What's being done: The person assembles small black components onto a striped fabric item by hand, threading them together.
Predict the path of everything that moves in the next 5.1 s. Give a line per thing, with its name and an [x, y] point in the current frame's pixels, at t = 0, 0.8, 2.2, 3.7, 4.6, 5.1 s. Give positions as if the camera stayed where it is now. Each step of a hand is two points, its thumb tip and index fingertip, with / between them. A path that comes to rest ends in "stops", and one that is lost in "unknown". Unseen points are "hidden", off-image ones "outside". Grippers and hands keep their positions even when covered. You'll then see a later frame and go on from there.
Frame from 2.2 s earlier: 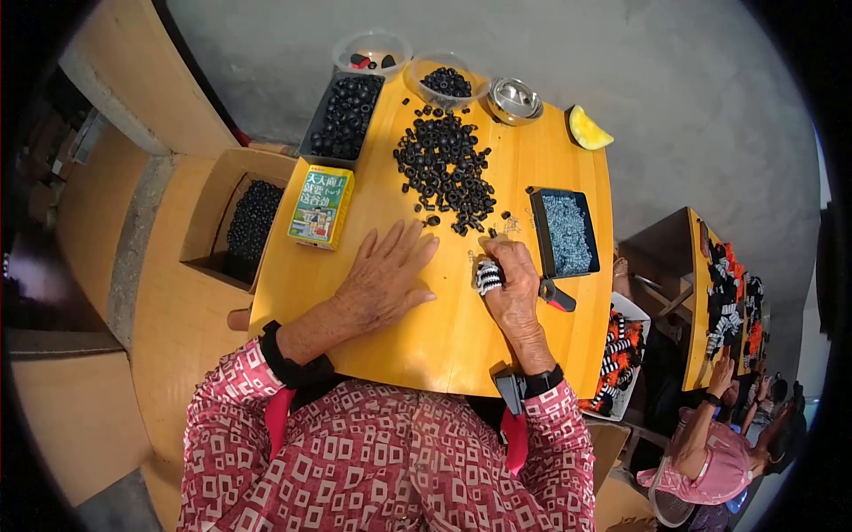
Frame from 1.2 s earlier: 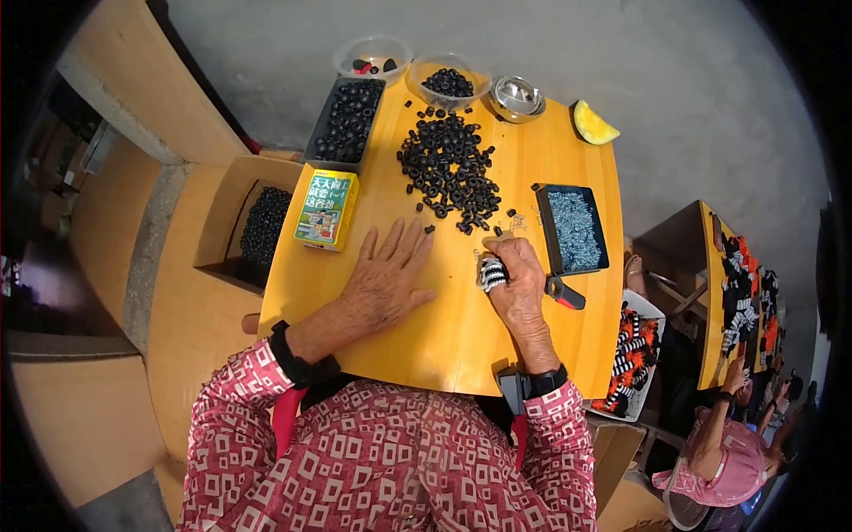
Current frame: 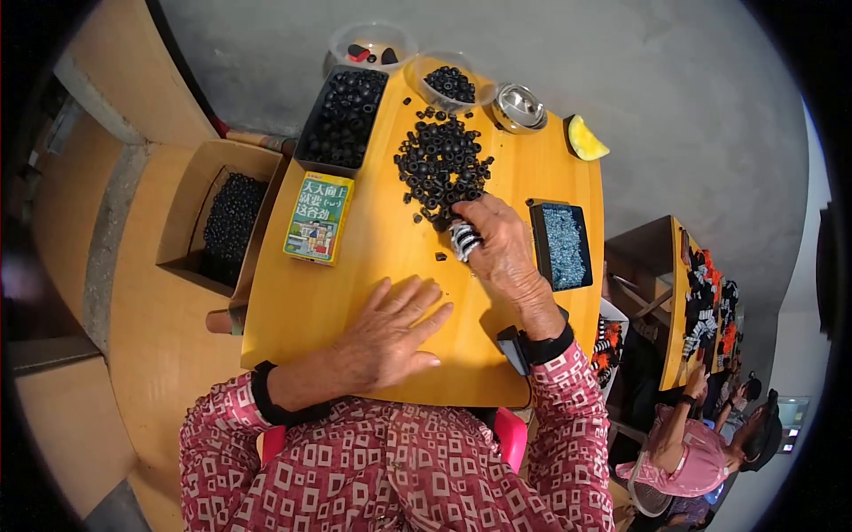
black-and-white striped knit piece: [465, 239] [474, 324] [481, 339] [497, 259] [496, 344] [490, 356]
small black plastic ring: [441, 255] [474, 297] [476, 315] [453, 278] [474, 315] [473, 316]
left hand: [430, 360]/[442, 305] [443, 294]/[442, 280] [467, 308]/[469, 299] [449, 285]/[451, 273] [464, 321]/[472, 304] [460, 316]/[467, 304]
right hand: [464, 229]/[460, 211] [469, 309]/[477, 297] [479, 323]/[487, 309] [502, 251]/[500, 235] [488, 331]/[486, 310] [479, 336]/[487, 317]

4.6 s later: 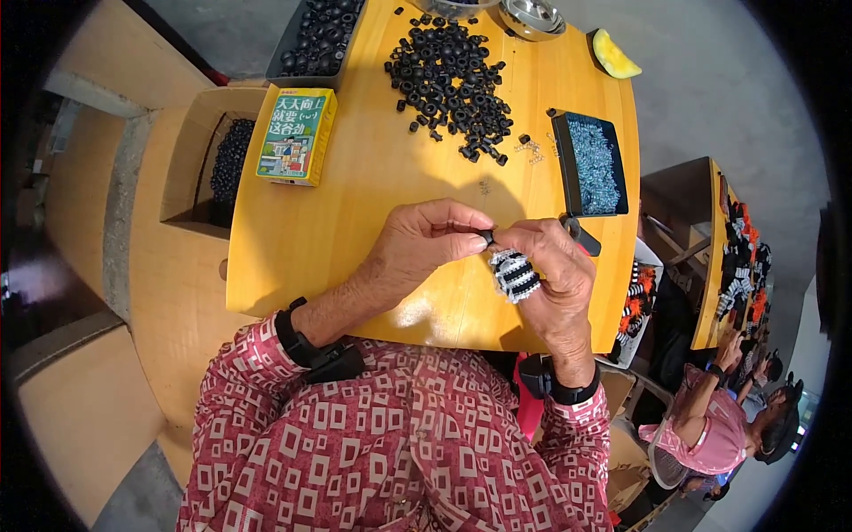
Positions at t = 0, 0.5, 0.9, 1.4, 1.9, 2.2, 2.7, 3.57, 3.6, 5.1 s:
black-and-white striped knit piece: [514, 275] [506, 290] [501, 293] [531, 221] [500, 187] [504, 255] [502, 269] [509, 264] [509, 266] [526, 283]
small black plastic ring: [486, 238] [484, 239] [482, 235] [462, 227] [463, 227] [463, 206] [485, 217] [491, 212] [491, 215] [504, 229]
small black plastic piece: [502, 160] [502, 160] [502, 160] [502, 160] [493, 156] [500, 219] [503, 236] [506, 230] [506, 233] [517, 248]
left hand: [475, 246]/[486, 226] [470, 240]/[479, 226] [468, 239]/[475, 226] [453, 230]/[459, 216] [453, 230]/[460, 218] [458, 210]/[462, 199] [481, 225]/[479, 205] [485, 224]/[484, 206] [484, 227]/[484, 209] [499, 236]/[500, 223]
right hand: [504, 260]/[501, 232] [494, 266]/[502, 240] [491, 277]/[494, 248] [522, 213]/[527, 192] [501, 175]/[506, 161] [500, 235]/[504, 208] [495, 251]/[507, 229] [502, 255]/[512, 234] [502, 255]/[512, 234] [512, 266]/[520, 239]

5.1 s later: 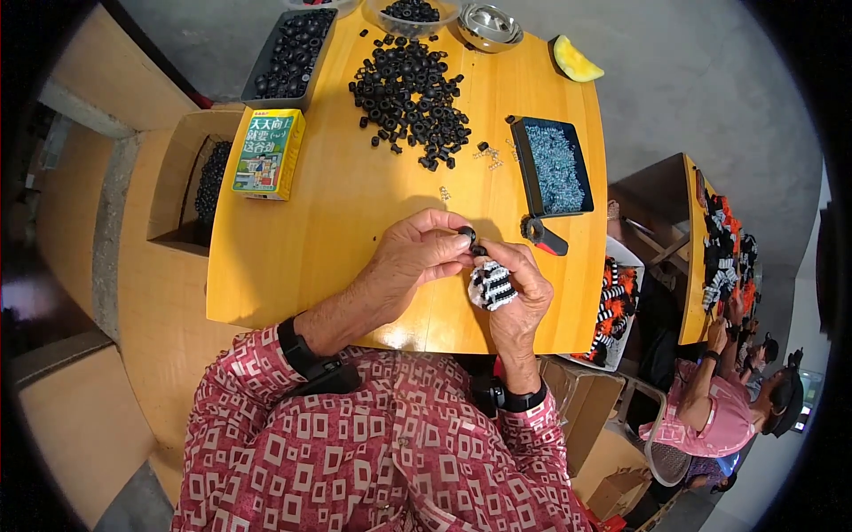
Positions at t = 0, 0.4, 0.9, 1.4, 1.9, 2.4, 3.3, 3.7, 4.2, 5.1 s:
black-and-white striped knit piece: [491, 285] [484, 291] [497, 290] [509, 292] [510, 297] [501, 299] [507, 294] [504, 292] [504, 290] [485, 293]
small black plastic ring: [466, 234] [466, 238] [470, 244] [477, 256] [477, 257] [478, 261] [477, 255] [476, 254] [474, 254] [463, 259]
small black plastic piece: [478, 250] [477, 253] [486, 258] [494, 260] [494, 261] [486, 265] [491, 260] [487, 257] [486, 257] [468, 263]
left hand: [461, 240]/[463, 228] [462, 247]/[462, 230] [464, 251]/[466, 237] [469, 259]/[475, 249] [466, 259]/[477, 250] [469, 266]/[476, 253] [469, 261]/[477, 251] [469, 261]/[477, 250] [468, 259]/[476, 250] [459, 266]/[467, 258]
right hand: [477, 269]/[482, 242] [470, 272]/[480, 244] [482, 276]/[492, 254] [494, 276]/[503, 254] [500, 280]/[504, 254] [496, 285]/[495, 255] [498, 280]/[501, 254] [498, 280]/[499, 250] [492, 279]/[494, 250] [493, 286]/[482, 253]

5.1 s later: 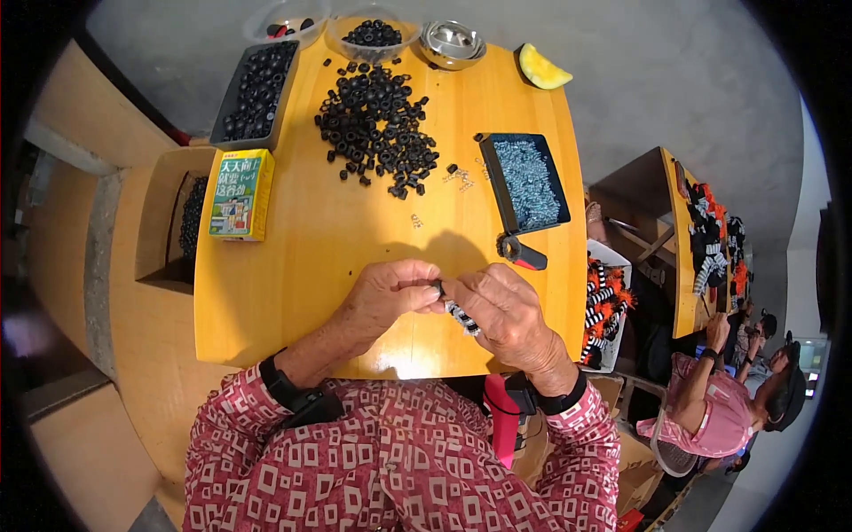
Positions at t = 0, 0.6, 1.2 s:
right hand: [471, 310]/[455, 279] [452, 309]/[453, 277] [447, 303]/[458, 275]

